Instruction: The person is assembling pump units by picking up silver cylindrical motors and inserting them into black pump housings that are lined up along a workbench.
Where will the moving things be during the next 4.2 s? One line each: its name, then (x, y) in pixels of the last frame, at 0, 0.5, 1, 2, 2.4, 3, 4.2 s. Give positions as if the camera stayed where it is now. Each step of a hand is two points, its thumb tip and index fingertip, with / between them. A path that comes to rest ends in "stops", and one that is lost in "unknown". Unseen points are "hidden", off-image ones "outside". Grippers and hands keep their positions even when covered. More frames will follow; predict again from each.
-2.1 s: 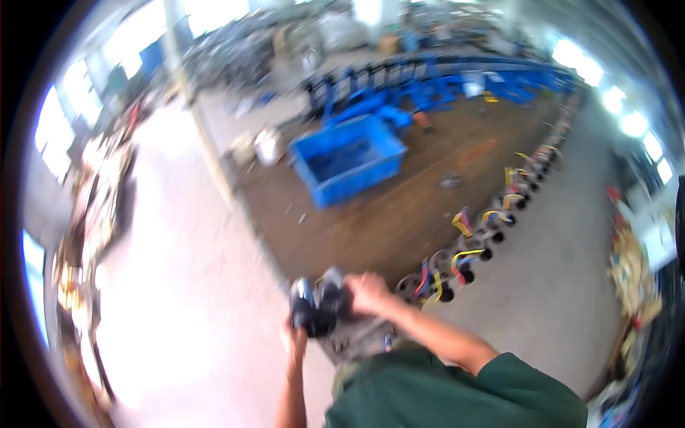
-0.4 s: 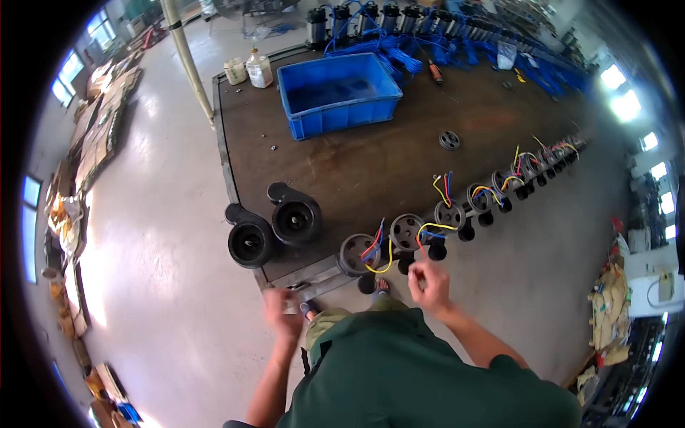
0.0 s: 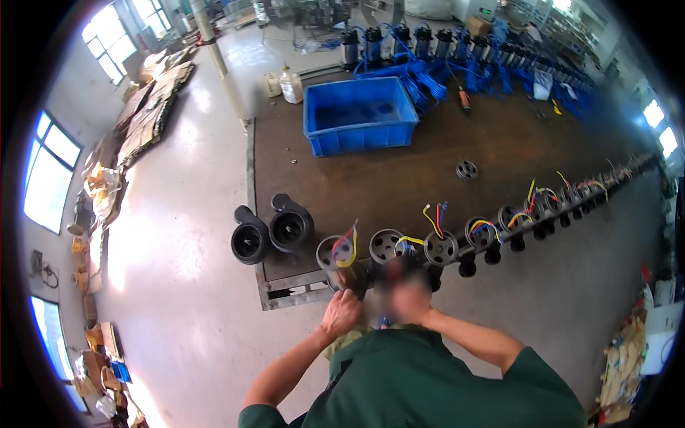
steel pump with black housing: (338, 260) (345, 258) (343, 220) (339, 209) stops
steel pump with black housing: (390, 253) (385, 248) (389, 209) (384, 199) stops
steel pump with black housing: (440, 251) (440, 251) (440, 251) (419, 259) (433, 213) (422, 210) (425, 190)
steel pump with black housing: (481, 234) (481, 234) (473, 238) (464, 242) (462, 215) (468, 194) (458, 185)
steel pump with black housing: (512, 221) (512, 221) (512, 221) (512, 221) (512, 221) (512, 221) (481, 232)
steel pump with black housing: (538, 209) (538, 209) (538, 209) (538, 209) (538, 209) (538, 209) (504, 225)
left hand: (357, 312)/(355, 307) (356, 229)/(344, 235) (345, 179)/(337, 183) (426, 299)/(425, 292) (444, 249)/(438, 242) (423, 165)/(415, 170) (487, 271)/(485, 268)
right hand: (394, 303)/(396, 299) (375, 219)/(384, 225) (366, 169)/(376, 174) (466, 280)/(466, 275) (461, 255)/(468, 243) (441, 169)/(444, 171) (513, 255)/(514, 252)

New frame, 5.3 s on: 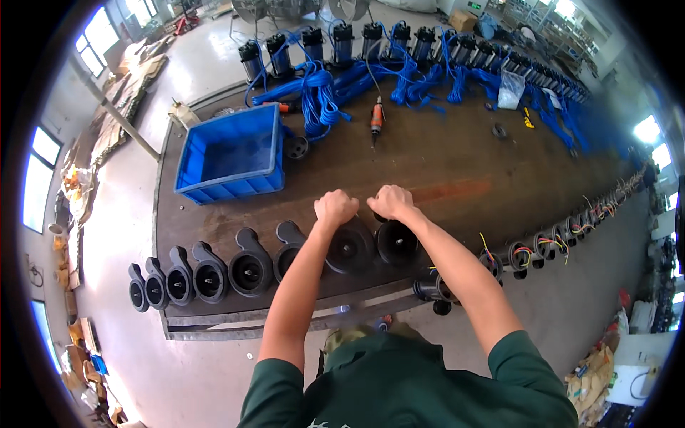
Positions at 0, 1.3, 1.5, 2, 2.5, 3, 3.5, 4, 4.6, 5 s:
steel pump with black housing: (433, 287) (427, 272) (443, 247) (435, 233) (459, 203) (434, 212) (441, 221) stops
steel pump with black housing: hidden (470, 261) (480, 243) (474, 234) (479, 210) (471, 210) (476, 212) stops
steel pump with black housing: (489, 264) (489, 264) (489, 264) (489, 264) (489, 264) (489, 264) (489, 264) (489, 264) (497, 228) (492, 226)
steel pump with black housing: (518, 257) (518, 257) (518, 257) (518, 257) (518, 257) (518, 257) (518, 257) (518, 257) (519, 224) (530, 229)
left hand: (353, 201)/(343, 204) (437, 314)/(435, 311) (450, 284)/(442, 278) (434, 191)/(423, 192) (446, 179)/(430, 175) (425, 222)/(424, 218) (426, 233)/(424, 230) (482, 302)/(482, 292) (506, 258)/(503, 249) (497, 187)/(485, 191)
right hand: (370, 201)/(382, 201) (458, 304)/(462, 300) (466, 276)/(474, 267) (454, 198)/(461, 199) (463, 178)/(472, 169) (469, 217)/(463, 224) (471, 223)/(467, 231) (519, 283)/(523, 277) (521, 249)/(521, 247) (517, 204)/(519, 199)

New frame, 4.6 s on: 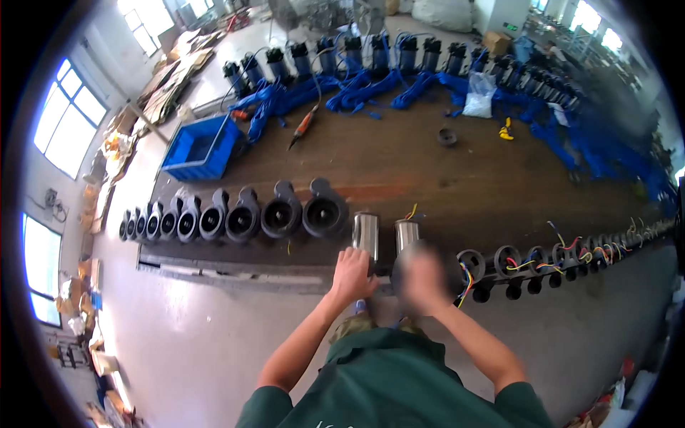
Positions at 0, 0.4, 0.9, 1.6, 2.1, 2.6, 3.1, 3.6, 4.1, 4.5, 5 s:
steel pump with black housing: (365, 238) (370, 235) (373, 200) (372, 209) (376, 210) (371, 215) stops
steel pump with black housing: (407, 241) (421, 248) (413, 214) (418, 209) (418, 215) stops
steel pump with black housing: (471, 266) (471, 266) (471, 266) (471, 266) (471, 266) (451, 270) (456, 222) (448, 231) (449, 217) (462, 213) (462, 213)
steel pump with black housing: (507, 262) (507, 262) (507, 262) (507, 262) (507, 262) (487, 263) (488, 231) (490, 231) (492, 215) (501, 207) (501, 207)
steel pump with black housing: hidden (534, 259) (534, 259) (534, 259) (534, 259) (534, 259) (534, 259) (534, 259) (534, 259) (510, 266) (516, 245)
steel pump with black housing: hidden (549, 262) (549, 262) (549, 262) (549, 262) (549, 262) (549, 262) (549, 261) (549, 260) (549, 259) (541, 243)
left hand: (374, 276)/(367, 263) (384, 193)/(373, 197) (386, 202)/(377, 187) (374, 239)/(378, 230) (371, 243)/(373, 230) (446, 309)/(445, 305) (476, 250)/(459, 247) (451, 189)/(444, 193) (455, 174)/(441, 176) (500, 304)/(502, 298) (519, 284)/(518, 275)
right hand: (406, 273)/(408, 271) (406, 214)/(416, 210) (404, 185)/(412, 183) (416, 232)/(417, 231) (410, 238)/(413, 236) (475, 304)/(476, 299) (479, 272)/(485, 264) (472, 193)/(479, 199) (486, 169)/(488, 176) (535, 295)/(537, 292) (536, 278)/(541, 273)

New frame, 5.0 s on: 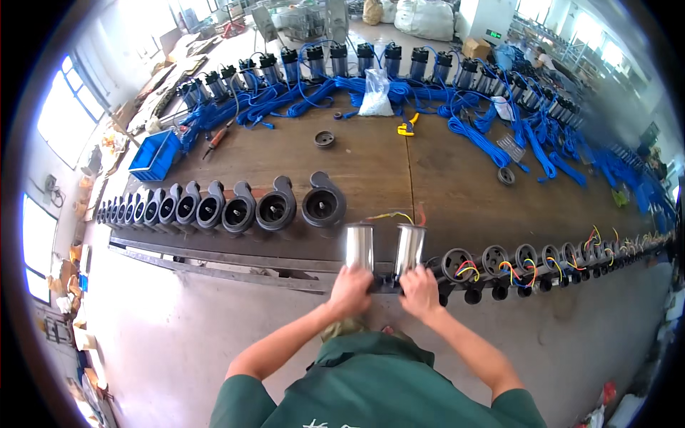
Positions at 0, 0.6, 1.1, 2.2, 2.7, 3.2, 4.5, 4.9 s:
steel pump with black housing: (360, 249) (368, 226) (371, 207) stops
steel pump with black housing: (409, 251) (415, 227) (420, 221) (411, 214) (411, 214) (411, 214) (406, 212) (418, 211)
steel pump with black housing: (458, 266) (458, 266) (458, 266) (458, 266) (460, 251) (460, 243) (454, 209) (458, 210)
steel pump with black housing: (495, 261) (495, 261) (495, 261) (495, 261) (479, 258) (482, 250) (489, 207) (490, 208)
left hand: (369, 296)/(366, 285) (381, 181)/(372, 191) (373, 180)/(366, 171) (381, 291)/(384, 281) (447, 301)/(446, 296) (457, 208)/(448, 215) (395, 230)/(393, 227) (432, 240)/(428, 246)
right hand: (401, 294)/(406, 288) (397, 191)/(407, 196) (406, 178)/(417, 183) (462, 283)/(465, 279) (473, 308)/(474, 303) (480, 213)/(486, 221) (447, 225)/(441, 232) (490, 218)/(481, 226)

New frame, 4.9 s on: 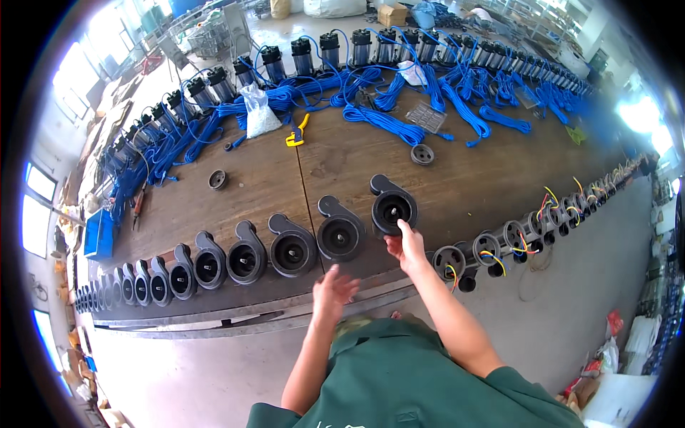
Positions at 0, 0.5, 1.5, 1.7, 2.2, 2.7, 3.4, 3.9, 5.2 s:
steel pump with black housing: (394, 210) (390, 212) (383, 220) stops
steel pump with black housing: (448, 264) (448, 264) (439, 267) (433, 268) (441, 233) (422, 217) (446, 203) (437, 206) (429, 208)
steel pump with black housing: (486, 249) (486, 249) (451, 255) (457, 244) (457, 225) (449, 214) (465, 202) stops
steel pump with black housing: (515, 235) (515, 235) (515, 235) (515, 235) (515, 235) (515, 235) (515, 235) (515, 235) (495, 212)
steel pump with black housing: (537, 225) (537, 225) (537, 225) (537, 225) (537, 225) (537, 225) (537, 225) (522, 229) (517, 213)
left hand: (331, 267)/(335, 269) (384, 224)/(393, 232) (426, 308)/(420, 303) (430, 310)/(428, 306) (447, 236)/(433, 241) (407, 178)/(399, 185) (433, 233)/(434, 222) (429, 226)/(427, 217) (487, 174)/(475, 180)
right hand: (397, 221)/(391, 231) (404, 239)/(415, 228) (456, 296)/(458, 291) (460, 298)/(465, 291) (459, 225)/(467, 223) (430, 180)/(432, 180) (531, 205)/(529, 207) (526, 254)/(528, 249) (501, 178)/(501, 178)

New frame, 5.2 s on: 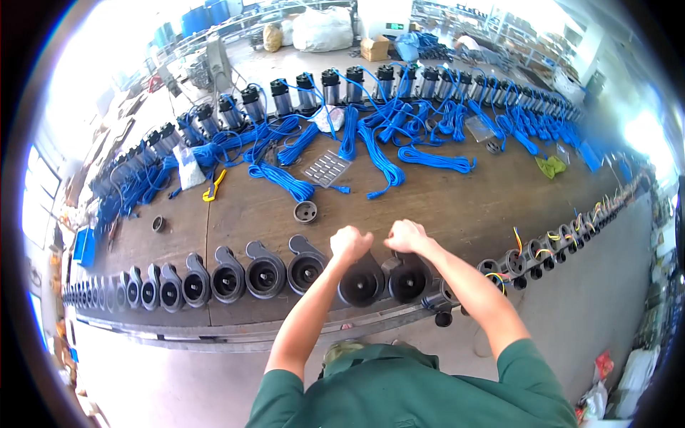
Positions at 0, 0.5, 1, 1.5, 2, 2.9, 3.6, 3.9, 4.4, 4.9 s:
steel pump with black housing: (361, 282) (348, 266) (352, 258) (351, 259) (356, 262) stops
steel pump with black housing: (408, 280) (393, 254) (397, 250) stops
steel pump with black housing: (441, 303) (441, 303) (441, 303) (441, 303) (441, 303) (443, 268) (437, 235) (430, 237) (427, 240) (410, 244)
steel pump with black housing: (486, 274) (486, 274) (486, 274) (486, 274) (486, 274) (475, 261) (468, 229) (461, 233) (459, 234) (444, 237)
left hand: (366, 235)/(354, 242) (343, 225)/(336, 230) (367, 285)/(361, 272) (365, 278)/(363, 277) (404, 324)/(402, 315) (450, 250)/(434, 258) (446, 250)/(441, 240) (437, 261)/(439, 256) (437, 261)/(439, 256) (489, 309)/(489, 302)
right hand: (387, 239)/(392, 238) (368, 218)/(377, 217) (403, 242)/(422, 233) (402, 259)/(401, 268) (453, 316)/(453, 313) (463, 252)/(471, 252) (472, 208)/(476, 205) (474, 240)/(476, 244) (473, 237)/(472, 243) (516, 293)/(518, 287)

